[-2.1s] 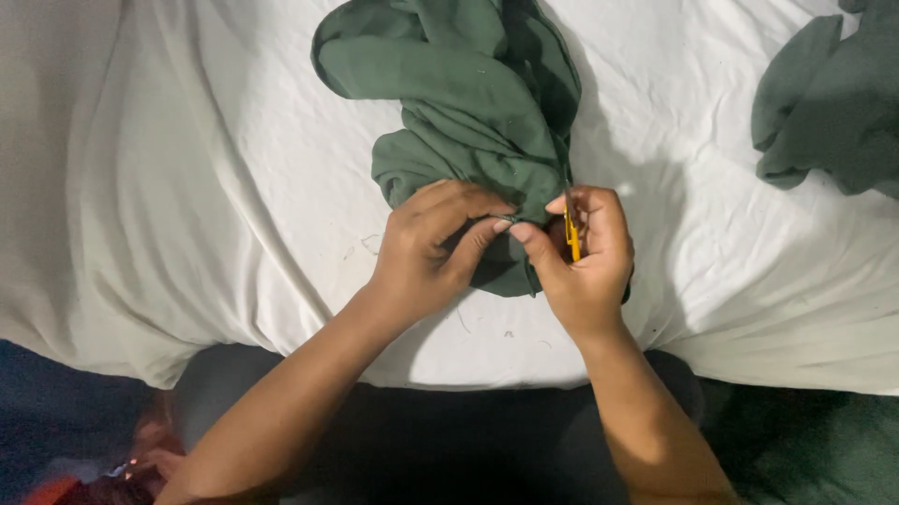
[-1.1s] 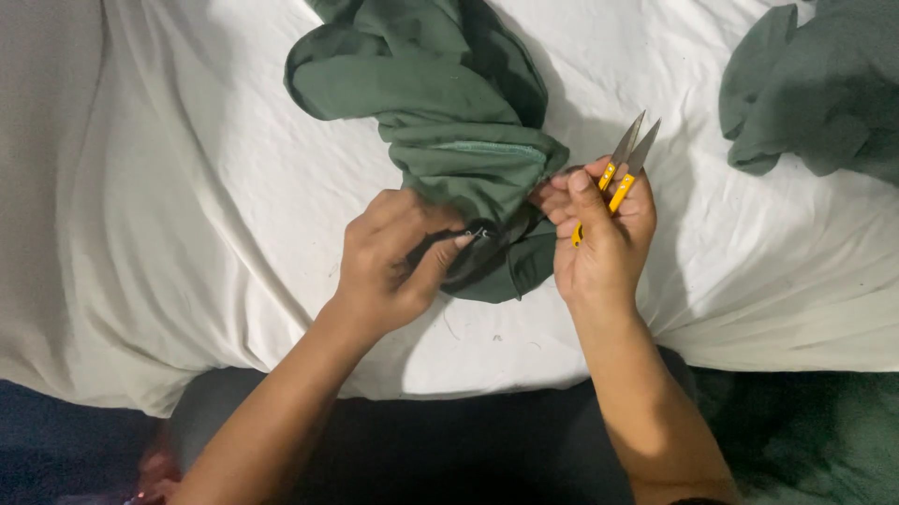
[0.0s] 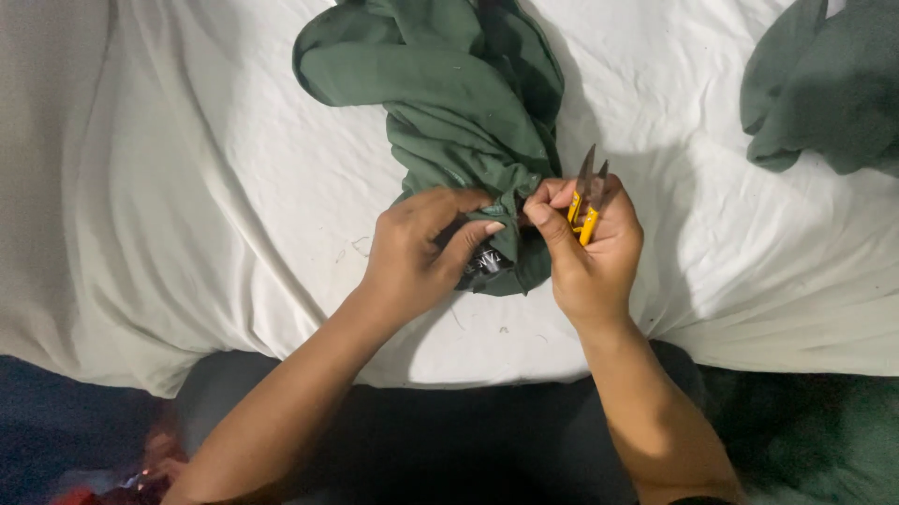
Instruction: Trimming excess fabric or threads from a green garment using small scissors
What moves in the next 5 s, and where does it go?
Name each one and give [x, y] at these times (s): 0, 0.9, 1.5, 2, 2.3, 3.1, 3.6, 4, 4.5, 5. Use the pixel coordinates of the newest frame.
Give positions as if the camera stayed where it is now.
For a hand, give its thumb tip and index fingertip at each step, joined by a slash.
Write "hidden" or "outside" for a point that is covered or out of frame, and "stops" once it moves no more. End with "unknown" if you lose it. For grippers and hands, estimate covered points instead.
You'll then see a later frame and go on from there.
green garment with black label: [457, 126] [450, 121] [453, 121] [450, 122] [449, 122] [448, 121] [459, 122] [463, 121] [462, 120] [481, 124]
small yellow thread scissors: [586, 205] [518, 217] [514, 216] [513, 217] [520, 214] [535, 210] [579, 181] [590, 181] [584, 188] [653, 188]
left hand: [500, 222]/[492, 202] [465, 193]/[472, 180] [471, 196]/[476, 186] [472, 196]/[473, 185] [472, 193]/[473, 184] [474, 199]/[473, 189] [519, 255]/[500, 202] [477, 208]/[491, 209] [518, 251]/[526, 209] [398, 164]/[360, 141]
right hand: [531, 201]/[558, 202] [514, 230]/[519, 196] [511, 230]/[516, 200] [512, 227]/[515, 199] [520, 226]/[524, 200] [543, 225]/[532, 203] [561, 186]/[553, 202] [568, 184]/[557, 190] [556, 195]/[562, 196] [595, 196]/[617, 207]

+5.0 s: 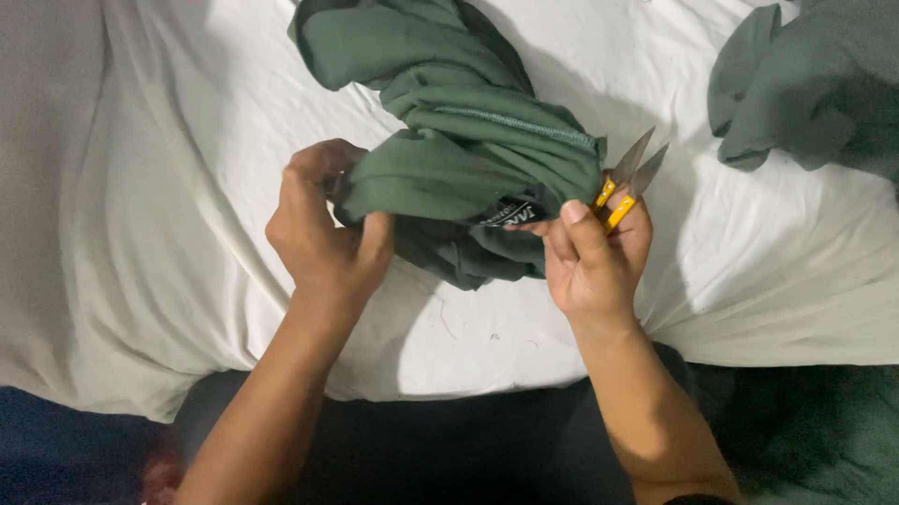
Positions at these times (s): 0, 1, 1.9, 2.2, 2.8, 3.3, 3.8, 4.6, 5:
green garment with black label: [457, 140] [399, 58] [492, 135] [499, 134] [493, 132] [495, 138] [497, 116] [492, 129] [496, 134]
small yellow thread scissors: [622, 192] hidden [646, 175] [641, 185] [601, 212] [619, 227] [645, 247] [570, 204] [566, 207]
left hand: [381, 181]/[343, 161] [214, 137]/[193, 118] [373, 181]/[352, 172] [361, 170]/[334, 176] [347, 166]/[395, 152] [364, 153]/[379, 149] [366, 207]/[344, 223] [396, 183]/[360, 140] [470, 230]/[392, 116]
right hand: [569, 203]/[590, 212] outside [593, 185]/[618, 195] [590, 197]/[615, 194] [572, 219]/[566, 186] [189, 472]/[172, 460] [571, 330]/[502, 299] [545, 216]/[544, 201] [528, 217]/[537, 205]

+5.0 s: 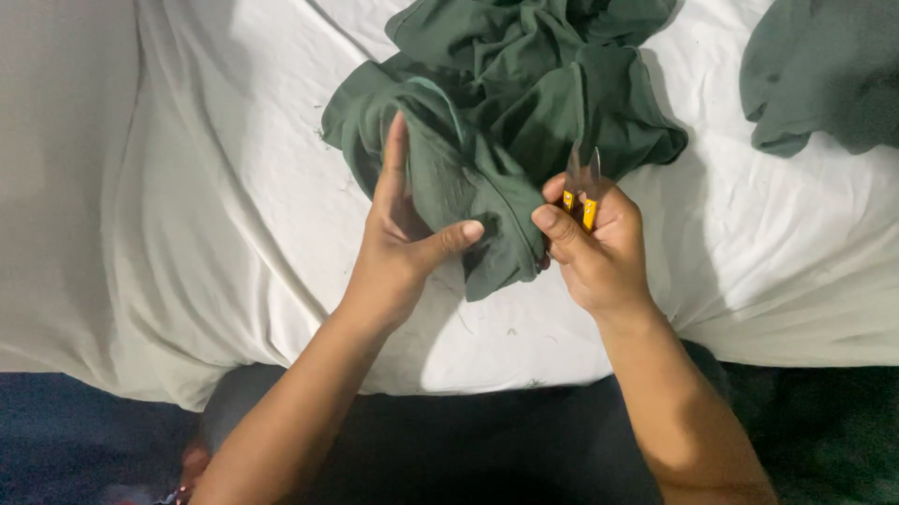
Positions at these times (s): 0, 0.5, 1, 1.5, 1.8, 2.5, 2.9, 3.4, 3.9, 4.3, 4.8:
small yellow thread scissors: [582, 199] [592, 190] [605, 188] [648, 182] [584, 203] [695, 152] [709, 155] [671, 190] [566, 239] [545, 214] [631, 174]
left hand: [479, 224]/[400, 112] [419, 196]/[385, 131] [417, 208]/[370, 121] [437, 225]/[432, 140] [451, 243]/[465, 159] [417, 174]/[423, 177] [414, 169]/[424, 163] [407, 181]/[362, 196] [442, 219]/[441, 205] [469, 237]/[469, 204] [424, 195]/[439, 189]
right hand: [542, 211]/[552, 199] [538, 206]/[551, 192] [554, 204]/[566, 187] [588, 180]/[622, 163] [553, 208]/[557, 179] [653, 162]/[661, 149] [655, 162]/[677, 147] [622, 180]/[636, 176] [522, 232]/[520, 224] [502, 228]/[506, 205] [577, 175]/[585, 164]

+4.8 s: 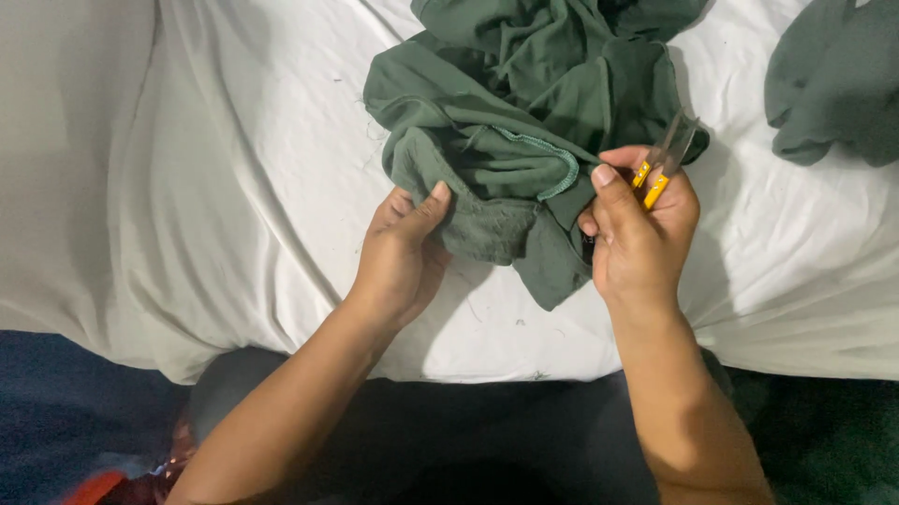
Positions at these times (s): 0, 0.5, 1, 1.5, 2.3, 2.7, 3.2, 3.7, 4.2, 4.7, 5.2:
small yellow thread scissors: [656, 170] [564, 255] [586, 283] [594, 226] [637, 212] [586, 226] [559, 230] [551, 242] [568, 231] [559, 214] [561, 210]
left hand: [445, 177]/[460, 171] [460, 200]/[481, 235] [455, 190]/[490, 212] [490, 233]/[485, 273] [511, 219]/[495, 265] [493, 205]/[470, 264] [508, 215]/[500, 176] [500, 219]/[505, 204] [514, 218]/[515, 212] [478, 178]/[491, 178] [493, 195]/[489, 189]
right hand: [601, 167]/[609, 157] [509, 236]/[521, 218] [549, 302]/[561, 322] [552, 192]/[552, 194] [599, 190]/[589, 194] [521, 231]/[554, 177] [525, 212]/[524, 215] [538, 202]/[531, 211] [529, 207]/[529, 213] [558, 220]/[547, 206] [574, 214]/[551, 205]

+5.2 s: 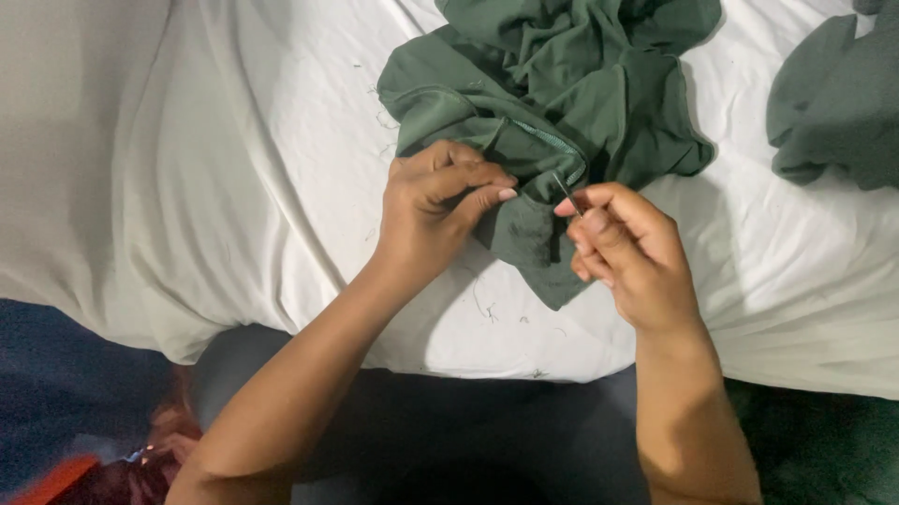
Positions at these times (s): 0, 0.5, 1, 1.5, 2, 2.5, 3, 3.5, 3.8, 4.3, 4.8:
small yellow thread scissors: [577, 209] [533, 237] [537, 236] [537, 239] [538, 236] [554, 222] [539, 233] [535, 224] [533, 227] [590, 199] [575, 210]
left hand: [516, 189]/[513, 182] [499, 177]/[498, 177] [500, 183]/[499, 181] [503, 191]/[498, 192] [501, 193]/[499, 199] [475, 167]/[471, 169] [487, 177]/[489, 175] [515, 199]/[513, 200] [511, 194]/[509, 198] [453, 199]/[456, 244] [503, 213]/[501, 187]
right hand: [590, 214]/[566, 205] [544, 226]/[508, 233] [550, 223]/[511, 231] [549, 229]/[512, 235] [549, 228]/[517, 235] [540, 230]/[548, 200] [528, 233]/[549, 205] [534, 232]/[552, 204] [529, 233]/[543, 208] [577, 203]/[599, 180] [543, 207]/[551, 198]

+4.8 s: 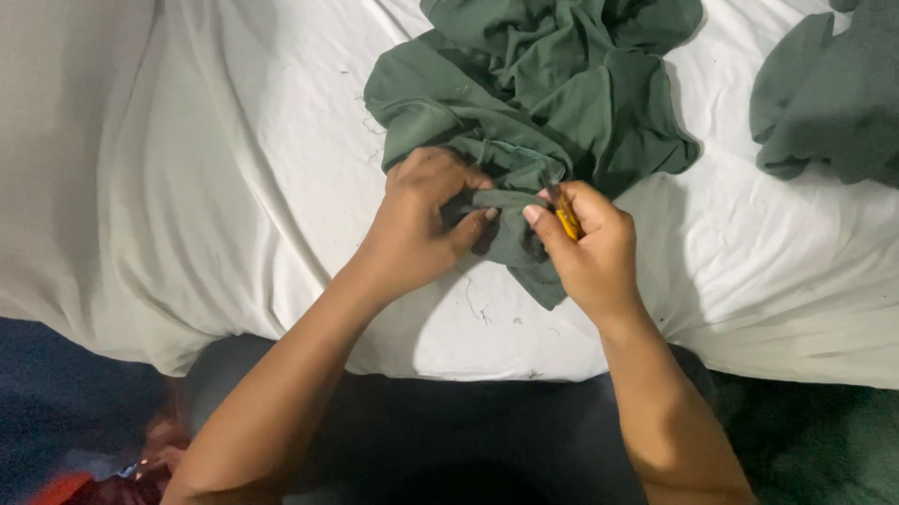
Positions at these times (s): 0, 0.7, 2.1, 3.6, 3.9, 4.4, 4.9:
small yellow thread scissors: [563, 210] [566, 204] [537, 209] stops
left hand: [491, 215]/[488, 189] [473, 187]/[480, 179] [473, 184]/[492, 187] [479, 180]/[492, 189] [478, 185]/[489, 193] [473, 173]/[487, 184] [471, 178]/[488, 188]
right hand: [531, 208]/[538, 199] [552, 211]/[567, 173] [536, 214]/[535, 190] [533, 219]/[538, 188] [521, 219]/[526, 193] [534, 220]/[540, 187] [528, 221]/[532, 190]

